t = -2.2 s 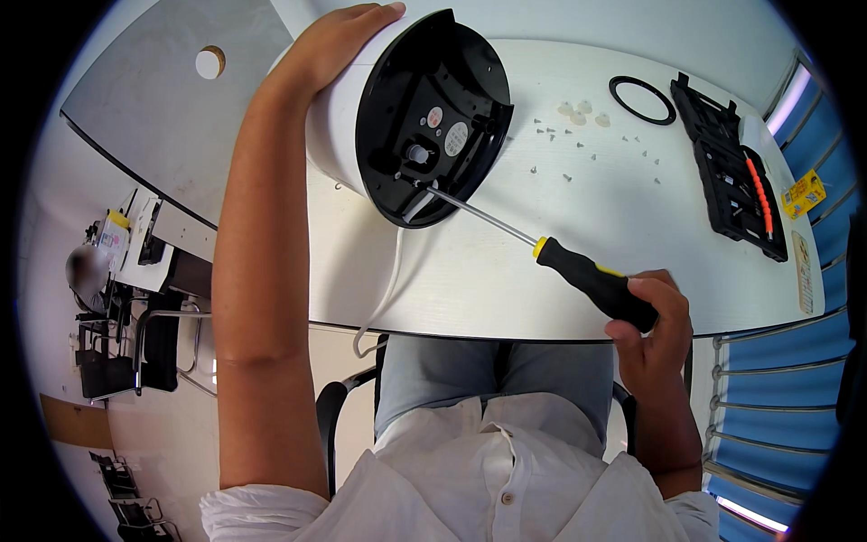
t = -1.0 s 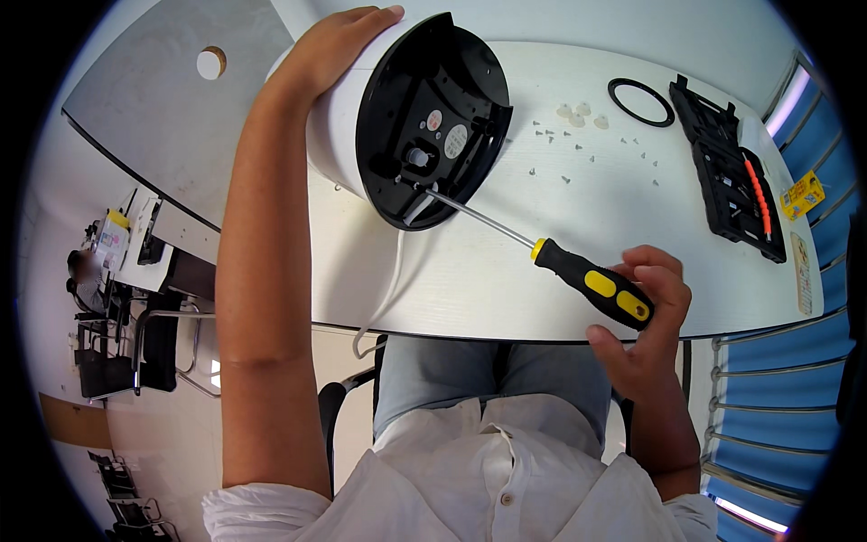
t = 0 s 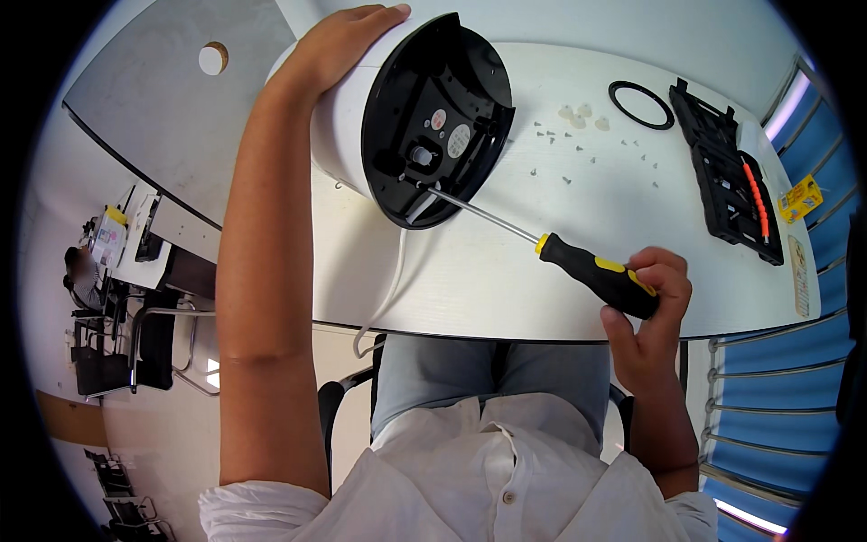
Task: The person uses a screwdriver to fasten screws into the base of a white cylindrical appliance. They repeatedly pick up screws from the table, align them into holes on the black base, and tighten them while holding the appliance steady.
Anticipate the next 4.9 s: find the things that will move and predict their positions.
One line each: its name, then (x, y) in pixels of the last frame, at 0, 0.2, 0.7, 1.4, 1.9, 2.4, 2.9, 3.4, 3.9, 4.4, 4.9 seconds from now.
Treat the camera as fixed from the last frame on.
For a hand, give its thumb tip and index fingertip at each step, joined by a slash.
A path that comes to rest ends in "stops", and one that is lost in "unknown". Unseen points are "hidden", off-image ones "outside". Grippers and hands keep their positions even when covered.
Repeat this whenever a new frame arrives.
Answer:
white cylindrical appliance with black base: (410, 122) (411, 121) (410, 122) (412, 122) (414, 123) (413, 123) (411, 124) (409, 120) (397, 127) (393, 136) (400, 131)
black and yellow screwdriver: (549, 248) (543, 257) (542, 257) (549, 258) (550, 259) (550, 258) (551, 252) (546, 249) (536, 257) (530, 274) (554, 269)
left hand: (406, 7)/(402, 31) (408, 8)/(400, 21) (403, 9)/(398, 29) (403, 10)/(398, 31) (403, 8)/(399, 29) (400, 10)/(395, 31) (401, 9)/(394, 29) (392, 13)/(395, 26) (365, 26)/(372, 39) (347, 34)/(359, 42) (357, 24)/(368, 36)
right hand: (601, 311)/(638, 275) (587, 330)/(622, 290) (579, 331)/(621, 287) (597, 310)/(607, 272) (603, 316)/(630, 276) (593, 314)/(628, 280) (607, 297)/(625, 273) (604, 286)/(612, 273) (584, 307)/(604, 269) (566, 321)/(580, 282) (602, 312)/(610, 273)

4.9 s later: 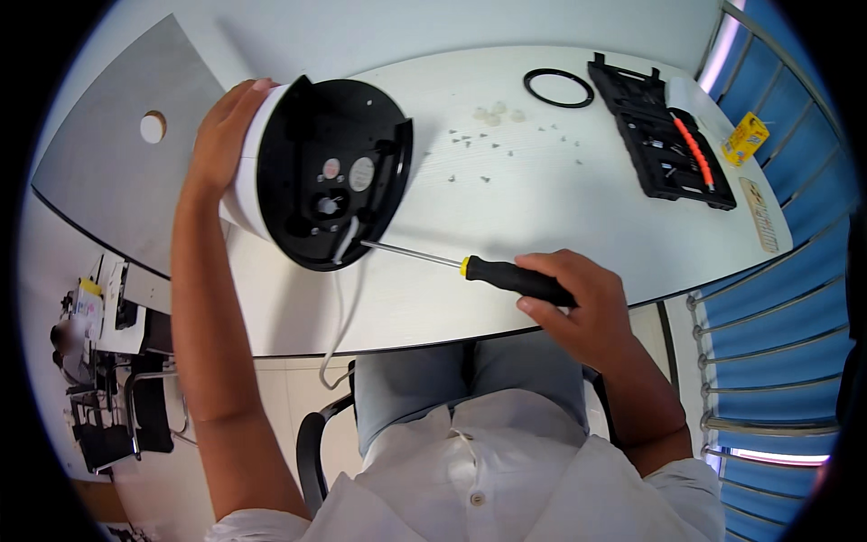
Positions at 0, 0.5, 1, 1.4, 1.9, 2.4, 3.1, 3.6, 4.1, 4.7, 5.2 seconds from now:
white cylindrical appliance with black base: (316, 171) (299, 151) (316, 131) (285, 148) (287, 142) (296, 134) stops
black and yellow screwdriver: (473, 268) (661, 166) (646, 179) (640, 180) (638, 180) (637, 189) (647, 197) stops
left hand: (258, 82)/(274, 88) (259, 53)/(265, 57) (276, 39)/(274, 45) (236, 143)/(240, 105) (238, 141)/(239, 106) (241, 160)/(219, 135) (235, 198)/(218, 171) (272, 204)/(230, 169) (263, 200)/(230, 167) (222, 204)/(226, 171) (225, 201)/(227, 170)
right hand: (531, 299)/(531, 260) (684, 215)/(655, 198) (667, 224)/(647, 210) (663, 223)/(643, 211) (665, 222)/(643, 211) (662, 232)/(642, 217) (671, 238)/(650, 223) stops

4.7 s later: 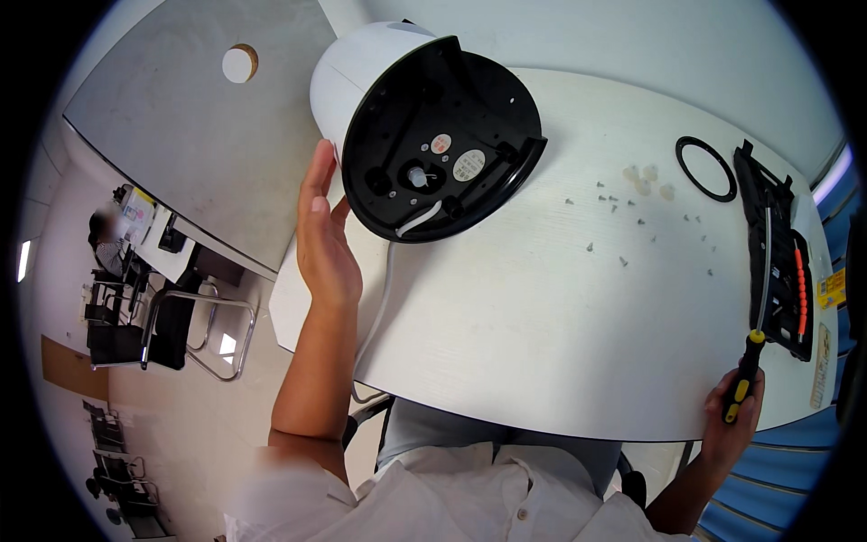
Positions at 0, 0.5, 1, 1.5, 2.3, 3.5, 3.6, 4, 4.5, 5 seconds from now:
black and yellow screwdriver: (755, 341) (757, 342) (760, 339) (763, 339) (758, 341) (588, 407) (554, 414) (525, 435) (690, 334) (731, 318)
left hand: (313, 194)/(326, 145) (319, 193)/(327, 144) (321, 189)/(328, 145) (345, 204)/(333, 143) (346, 210)/(332, 143) (313, 185)/(305, 146) (316, 183)/(308, 145) (316, 178)/(305, 143) (322, 189)/(308, 146) (605, 247)/(641, 223)
right hand: (755, 398)/(746, 362) (757, 397)/(748, 360) (759, 395)/(748, 357) (760, 395)/(750, 355) (758, 398)/(747, 360) (580, 483)/(602, 466) (552, 500)/(572, 484) (519, 507)/(530, 490) (707, 398)/(722, 356) (734, 369)/(737, 342)

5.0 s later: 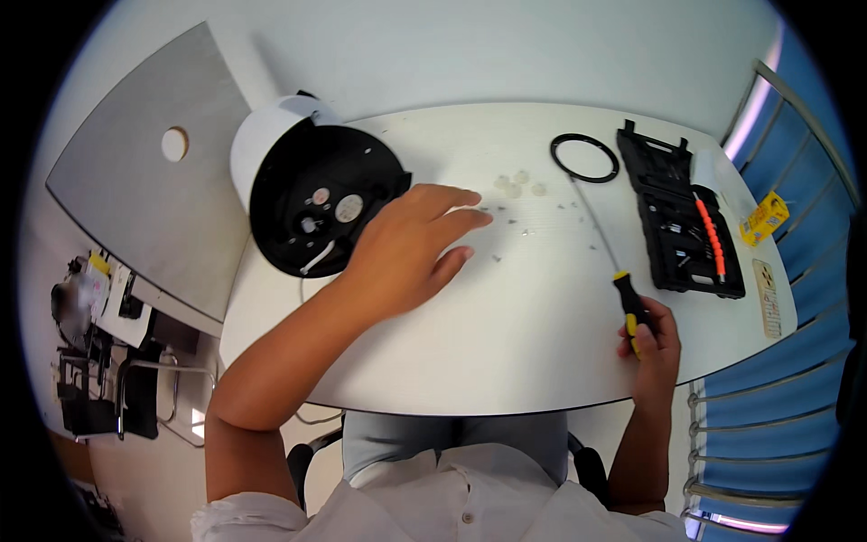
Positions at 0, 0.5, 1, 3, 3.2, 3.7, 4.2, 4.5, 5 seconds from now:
black and yellow screwdriver: (622, 280) (618, 287) (613, 287) (545, 341) (545, 340) (538, 339) (534, 313) (433, 263) (424, 241)
translucent rubber foot with screw: (513, 191) hidden hidden (429, 254) (426, 254) (425, 249) (406, 202) (314, 176) (313, 163)
left hand: (454, 248)/(477, 219) (500, 194)/(506, 182) (474, 178)/(480, 187) (421, 257)/(433, 253) (420, 258)/(433, 253) (413, 261)/(428, 246) (227, 175)/(256, 139) (292, 113)/(312, 101) (299, 114)/(316, 110)
right hand: (639, 325)/(639, 300) (641, 329)/(637, 304) (634, 330)/(632, 303) (571, 378)/(577, 346) (571, 377)/(574, 347) (562, 380)/(569, 344) (557, 364)/(568, 322) (472, 319)/(476, 273) (461, 297)/(465, 251)

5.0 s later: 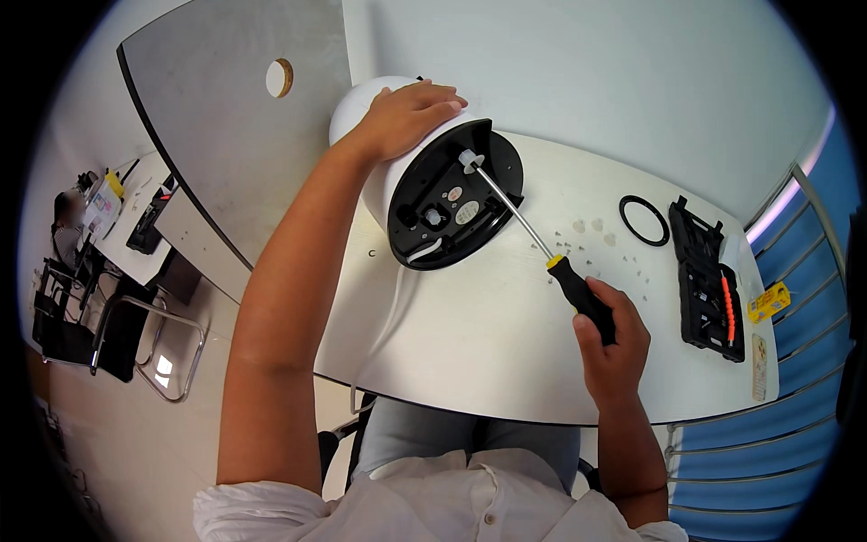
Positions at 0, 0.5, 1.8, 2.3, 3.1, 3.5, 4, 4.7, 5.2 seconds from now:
white cylindrical appliance with black base: (428, 176) (430, 177) (432, 182) (440, 190) stops
black and yellow screwdriver: (558, 266) (561, 268) (581, 257) (617, 240) (613, 244) stops
translucent rubber foot with screw: (470, 161) (473, 164) (482, 169) (501, 174) stops
left hand: (453, 106)/(456, 107) (456, 104)/(460, 110) (464, 113)/(461, 121) (480, 117)/(472, 115) (472, 113)/(470, 114) (472, 113)/(473, 117) stops
right hand: (578, 318)/(592, 283) (583, 318)/(595, 285) (625, 332)/(644, 292) (654, 301)/(685, 269) (658, 312)/(682, 272) (651, 300)/(677, 265) (657, 292)/(677, 262) (649, 298)/(682, 261) (647, 304)/(671, 266)

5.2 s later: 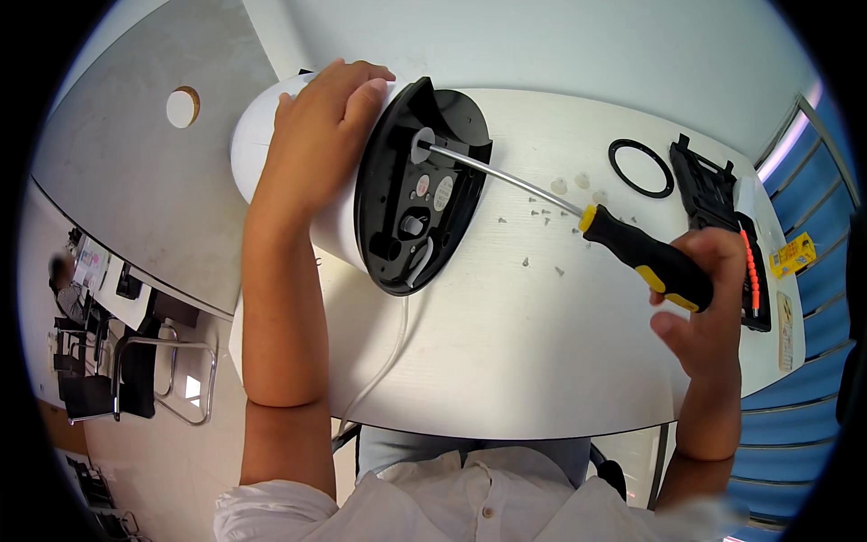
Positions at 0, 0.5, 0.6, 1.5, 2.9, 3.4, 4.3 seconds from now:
black and yellow screwdriver: (595, 222) (599, 210) (600, 208) (603, 206) (595, 204) (588, 206) (700, 130)
left hand: (369, 83)/(386, 87) (372, 82)/(386, 86) (372, 82)/(387, 88) (373, 80)/(388, 88) (371, 83)/(387, 85) (372, 81)/(388, 85) (486, 100)/(470, 53)
right hand: (650, 302)/(682, 241) (684, 265)/(682, 230) (650, 279)/(686, 230) (674, 261)/(677, 220) (655, 277)/(684, 227) (677, 235)/(654, 231) (737, 180)/(720, 177)

